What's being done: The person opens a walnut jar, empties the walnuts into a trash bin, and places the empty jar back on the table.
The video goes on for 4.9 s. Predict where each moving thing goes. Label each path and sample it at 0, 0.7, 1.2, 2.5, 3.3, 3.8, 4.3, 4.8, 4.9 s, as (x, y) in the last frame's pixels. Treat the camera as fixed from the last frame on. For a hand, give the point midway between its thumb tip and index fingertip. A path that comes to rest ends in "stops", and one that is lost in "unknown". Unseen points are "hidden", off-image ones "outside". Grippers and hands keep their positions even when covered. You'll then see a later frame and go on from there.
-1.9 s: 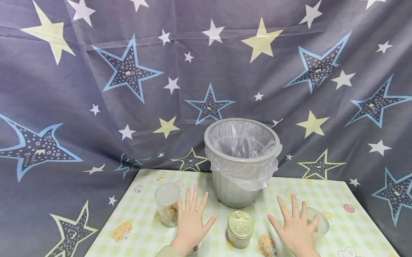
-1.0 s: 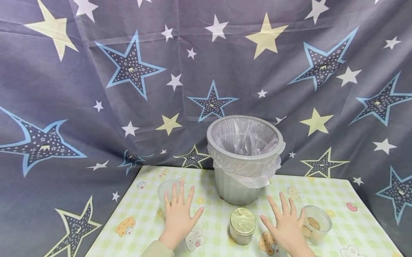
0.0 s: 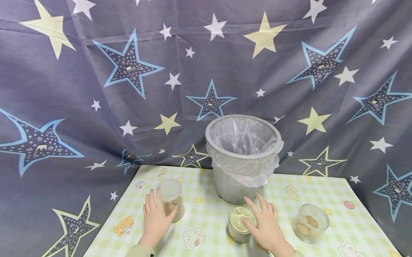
clear plastic walnut jar: (172, 202) (171, 201) (170, 200) (182, 194) (206, 203) (219, 209) (230, 213) (232, 216) (231, 216)
translucent round jar lid: (169, 189) (169, 190) (169, 189) (184, 187) (211, 200) (225, 207) (238, 212) (242, 215) (242, 215)
left hand: (164, 196) (164, 199) (165, 197) (178, 194) (198, 203) (210, 210) (220, 213) (223, 216) (222, 217)
right hand: (237, 206) (226, 205) (214, 201) (215, 195) (220, 201) (229, 205) (232, 209) (228, 213) (228, 213)

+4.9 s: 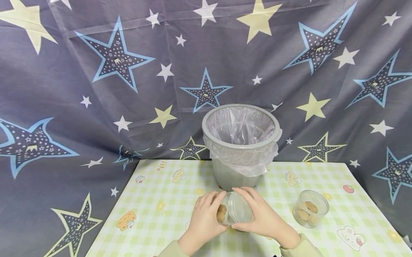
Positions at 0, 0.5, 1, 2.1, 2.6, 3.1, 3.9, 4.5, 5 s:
clear plastic walnut jar: (228, 210) (227, 211) (227, 211) (226, 216) stops
translucent round jar lid: (239, 208) (239, 209) (240, 209) (239, 215) (239, 217) (239, 216) (238, 212) (238, 213) (239, 216)
right hand: (226, 205) (226, 207) (227, 208) (226, 218) (227, 221) (225, 213) (225, 207) (225, 209) (228, 215)

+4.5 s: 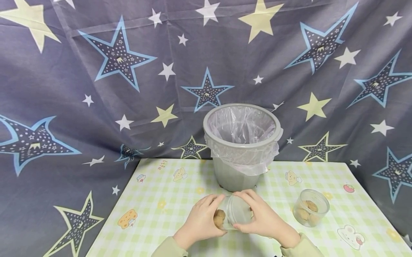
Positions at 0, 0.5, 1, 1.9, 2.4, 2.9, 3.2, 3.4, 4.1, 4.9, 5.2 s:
right hand: (227, 207) (229, 213) (231, 218) (231, 202) (229, 205) (229, 210) (230, 213) (231, 215) (227, 202) (228, 210) (228, 216)

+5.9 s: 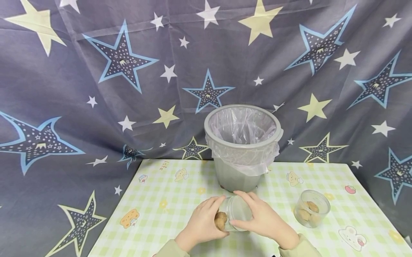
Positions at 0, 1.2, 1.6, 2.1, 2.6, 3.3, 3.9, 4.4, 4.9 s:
clear plastic walnut jar: (227, 216) (226, 216) (226, 216) (227, 216) (227, 216) (226, 217) (224, 219) (223, 216) (216, 214)
translucent round jar lid: (240, 213) (238, 214) (238, 215) (239, 214) (239, 213) (238, 216) (238, 217) (245, 210) (259, 205)
left hand: (222, 213) (221, 213) (221, 214) (222, 215) (223, 214) (222, 215) (220, 216) (217, 215) (211, 212)
right hand: (227, 205) (225, 210) (226, 215) (224, 210) (225, 204) (225, 214) (226, 218) (230, 210) (247, 199)

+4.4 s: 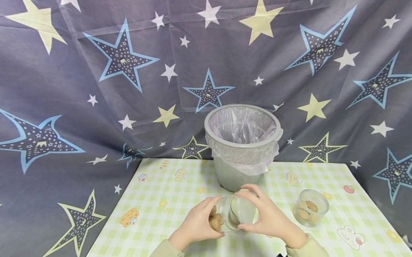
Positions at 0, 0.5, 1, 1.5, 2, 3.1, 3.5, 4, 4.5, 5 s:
clear plastic walnut jar: (223, 215) (216, 213) (211, 209) (212, 210) (213, 210) (213, 211) (212, 211) stops
translucent round jar lid: (245, 209) (259, 203) (271, 206) (272, 218) (270, 221) (272, 226) stops
left hand: (217, 213) (211, 210) (203, 207) (204, 209) (205, 210) (205, 210) (204, 210) stops
right hand: (231, 208) (247, 198) (260, 200) (264, 214) (264, 222) (265, 225) (264, 225) (265, 227) (263, 220) (266, 204)

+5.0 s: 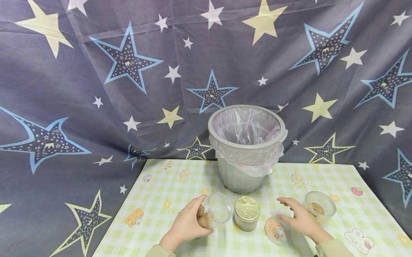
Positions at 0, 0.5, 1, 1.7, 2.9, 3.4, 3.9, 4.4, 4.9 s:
clear plastic walnut jar: (213, 211) (212, 212) (211, 212) (211, 212) (210, 212) (202, 203) (196, 178) (197, 150) (205, 131)
left hand: (205, 211) (204, 212) (203, 212) (203, 212) (202, 212) (195, 203) (187, 179) (188, 152) (197, 134)
right hand: (270, 205) (275, 185) (286, 154) (277, 135) (267, 135) stops

